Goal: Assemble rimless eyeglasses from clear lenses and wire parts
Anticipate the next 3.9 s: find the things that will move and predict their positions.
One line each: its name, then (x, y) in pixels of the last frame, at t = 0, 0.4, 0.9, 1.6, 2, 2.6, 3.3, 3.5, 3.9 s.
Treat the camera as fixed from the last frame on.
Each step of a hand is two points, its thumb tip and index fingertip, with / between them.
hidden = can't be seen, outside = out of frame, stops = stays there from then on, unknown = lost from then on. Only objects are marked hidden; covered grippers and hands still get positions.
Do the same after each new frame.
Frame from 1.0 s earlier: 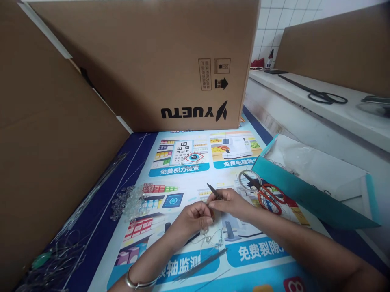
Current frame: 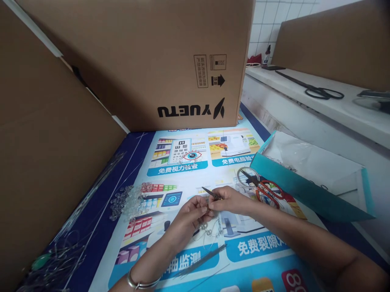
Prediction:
yellow-handled needle-nose pliers: (216, 196) (217, 194) (215, 194) (221, 197) (219, 201) (216, 203) stops
wire frame with clear pieces: (208, 221) (208, 221) (206, 220) (203, 210) (201, 206) (202, 206) stops
left hand: (208, 208)/(206, 208) (206, 208)/(206, 207) (207, 205)/(204, 209) (199, 200)/(198, 202) (194, 199)/(194, 200) (194, 205)/(197, 204) (195, 205)/(197, 204) (195, 206)/(198, 205) (197, 206)/(199, 207)
right hand: (210, 206)/(211, 206) (210, 202)/(212, 203) (207, 202)/(209, 203) (214, 203)/(218, 203) (221, 205)/(223, 200) (220, 205)/(223, 201) (219, 208)/(223, 203) (218, 209)/(224, 204) (216, 210)/(223, 206)

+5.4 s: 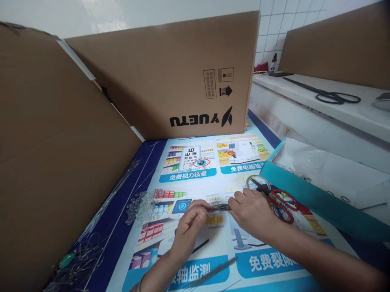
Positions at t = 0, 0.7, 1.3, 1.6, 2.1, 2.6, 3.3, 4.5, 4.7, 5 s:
yellow-handled needle-nose pliers: (227, 208) (229, 207) (228, 206) (230, 203) (229, 206) (229, 206) (229, 206) (228, 202) stops
left hand: (204, 214)/(209, 218) (210, 218)/(212, 225) (206, 214)/(207, 220) (200, 208)/(203, 212) (205, 215)/(207, 220) (209, 219)/(211, 226) (211, 220)/(213, 227) (199, 203)/(202, 207) stops
right hand: (232, 207)/(235, 206) (232, 209)/(236, 207) (232, 207)/(235, 205) (231, 207)/(235, 203) (232, 210)/(235, 205) (232, 210)/(235, 206) (232, 211)/(235, 207) (224, 209)/(224, 205) (225, 208)/(225, 208) (225, 208)/(223, 205)

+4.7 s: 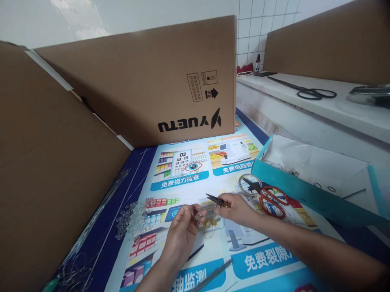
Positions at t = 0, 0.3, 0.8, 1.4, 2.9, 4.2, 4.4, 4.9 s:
yellow-handled needle-nose pliers: (221, 202) (222, 201) (221, 206) (216, 205) (212, 205) (213, 207) stops
left hand: (190, 209)/(194, 212) (192, 209)/(194, 211) (194, 210)/(197, 214) (189, 214)/(193, 212) (186, 213)/(189, 211) (184, 213)/(188, 213) stops
right hand: (217, 210)/(218, 210) (218, 210)/(215, 207) (218, 211)/(220, 212) (221, 205)/(222, 203) (218, 206)/(219, 203) stops

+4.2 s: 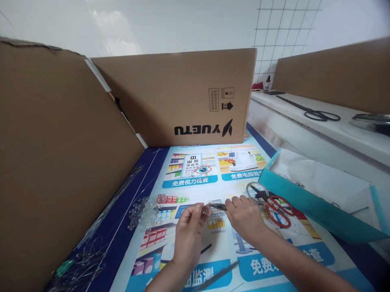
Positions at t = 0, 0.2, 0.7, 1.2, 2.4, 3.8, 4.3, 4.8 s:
yellow-handled needle-nose pliers: (224, 208) (224, 208) (224, 209) (229, 206) (230, 212) (227, 206) (233, 204) (233, 204)
wire frame with clear pieces: (211, 213) (211, 213) (210, 215) (209, 214) (213, 215) (203, 224) (210, 228) (209, 225)
left hand: (200, 209)/(202, 209) (198, 208)/(201, 209) (198, 206)/(199, 208) (198, 205)/(199, 206) (202, 208)/(205, 210) (191, 203)/(192, 205) (193, 205)/(195, 207) (191, 202)/(191, 204)
right hand: (231, 208)/(229, 206) (231, 207)/(229, 206) (231, 207)/(228, 204) (224, 209)/(224, 202) (223, 215)/(223, 216) (226, 210)/(227, 203) (220, 212)/(210, 216) (224, 220)/(215, 217)

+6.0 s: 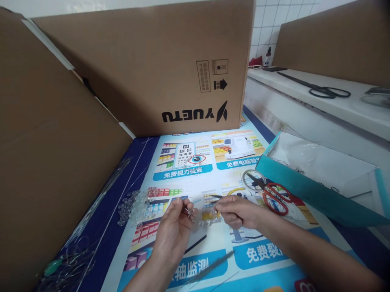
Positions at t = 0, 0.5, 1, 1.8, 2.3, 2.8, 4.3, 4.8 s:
wire frame with clear pieces: (204, 217) (205, 217) (207, 216) (210, 215) (212, 216) (211, 214) (209, 216) (207, 217)
left hand: (184, 200)/(183, 200) (185, 200)/(184, 200) (188, 199)/(190, 202) (204, 208)/(205, 211) (207, 212)/(209, 218) (203, 209)/(204, 217) (203, 211)/(207, 217) (201, 208)/(203, 214)
right hand: (219, 207)/(220, 212) (218, 212)/(220, 209) (217, 213)/(215, 208) (215, 217)/(212, 212) (217, 215)/(212, 207) (216, 213)/(212, 205) (216, 213)/(213, 214) (216, 215)/(214, 217)

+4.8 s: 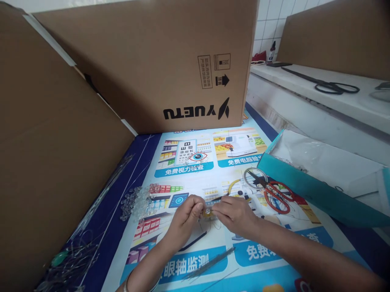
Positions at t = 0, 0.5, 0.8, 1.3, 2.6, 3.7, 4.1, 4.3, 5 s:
yellow-handled needle-nose pliers: (228, 194) (228, 194) (228, 194) (228, 194) (228, 194) (226, 194) (232, 184) (223, 197) (222, 202)
wire frame with clear pieces: (207, 213) (211, 214) (210, 215) (210, 214) (211, 215) (206, 203) (208, 201) (207, 203) (208, 209)
left hand: (202, 204)/(204, 211) (207, 213)/(209, 216) (207, 214)/(210, 216) (204, 211)/(206, 216) (208, 215)/(210, 214) (197, 204)/(199, 204) (197, 204)/(201, 203) stops
right hand: (216, 212)/(215, 214) (217, 212)/(217, 214) (217, 212)/(218, 215) (218, 212)/(221, 218) (217, 215)/(218, 216) (234, 197)/(231, 190) (234, 191)/(232, 186) (228, 201)/(225, 194) (228, 205)/(225, 199)

